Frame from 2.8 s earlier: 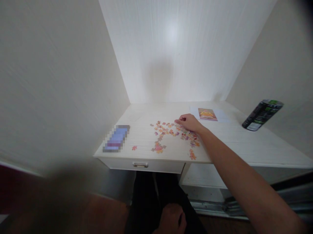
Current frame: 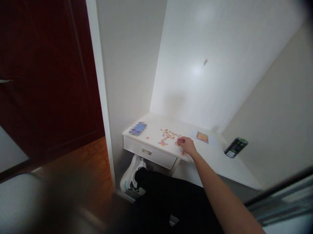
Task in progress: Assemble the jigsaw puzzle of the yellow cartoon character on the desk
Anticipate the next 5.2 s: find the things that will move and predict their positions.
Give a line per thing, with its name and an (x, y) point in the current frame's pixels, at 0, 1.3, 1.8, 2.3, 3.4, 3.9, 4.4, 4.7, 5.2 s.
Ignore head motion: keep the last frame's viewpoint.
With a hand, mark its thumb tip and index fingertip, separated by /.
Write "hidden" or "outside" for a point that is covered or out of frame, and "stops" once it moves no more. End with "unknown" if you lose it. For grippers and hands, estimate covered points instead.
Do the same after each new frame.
small orange-yellow puzzle piece: hidden hidden hidden hidden hidden (169, 134) (168, 134) (165, 139) (165, 140)
right hand: (177, 141)/(178, 141) (168, 135)/(167, 135) (170, 135)/(167, 133) (168, 134)/(168, 135) (170, 135)/(169, 135) (170, 135)/(168, 135) (170, 136)/(168, 134) (167, 140)/(165, 139) (167, 141)/(165, 139)

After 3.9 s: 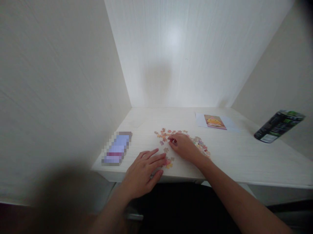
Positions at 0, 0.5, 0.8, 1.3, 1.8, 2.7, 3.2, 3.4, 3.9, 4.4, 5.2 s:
small orange-yellow puzzle piece: (169, 140) (168, 143) (166, 154) (166, 156) (167, 154) (167, 159) (167, 159) (166, 158) (173, 140) (179, 132) hidden
left hand: (161, 172)/(169, 161) (160, 169)/(166, 161) (161, 168)/(165, 161) (160, 168)/(165, 161) (160, 167)/(164, 160) (160, 168)/(164, 161) (160, 167)/(164, 160) (161, 168)/(164, 159) (164, 172)/(165, 159) (164, 176)/(165, 159) (163, 179)/(165, 162)
right hand: (172, 141)/(169, 141) (172, 145)/(168, 143) (170, 157)/(166, 153) (170, 156)/(166, 154) (171, 156)/(165, 152) (170, 159)/(166, 162) (171, 159)/(166, 163) (169, 160)/(165, 160) (175, 141)/(172, 139) (181, 133)/(178, 131) (158, 136)/(155, 134)

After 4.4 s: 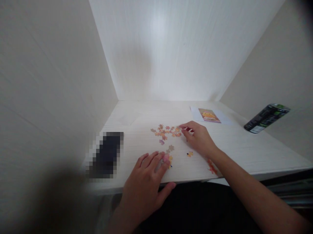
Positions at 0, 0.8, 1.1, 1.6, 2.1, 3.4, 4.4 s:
small pinkish puzzle piece: hidden hidden hidden (155, 135) (171, 154) (171, 159) hidden
left hand: (174, 185)/(172, 162) (174, 190)/(173, 167) (173, 185)/(172, 168) (171, 179)/(170, 166) (171, 176)/(169, 164) (171, 177)/(171, 164) (173, 180)/(174, 157)
right hand: (184, 129)/(179, 127) (158, 135)/(153, 132) (160, 135)/(153, 131) (159, 138)/(153, 134) (177, 157)/(172, 157) (176, 159)/(171, 161) (177, 170)/(176, 163)

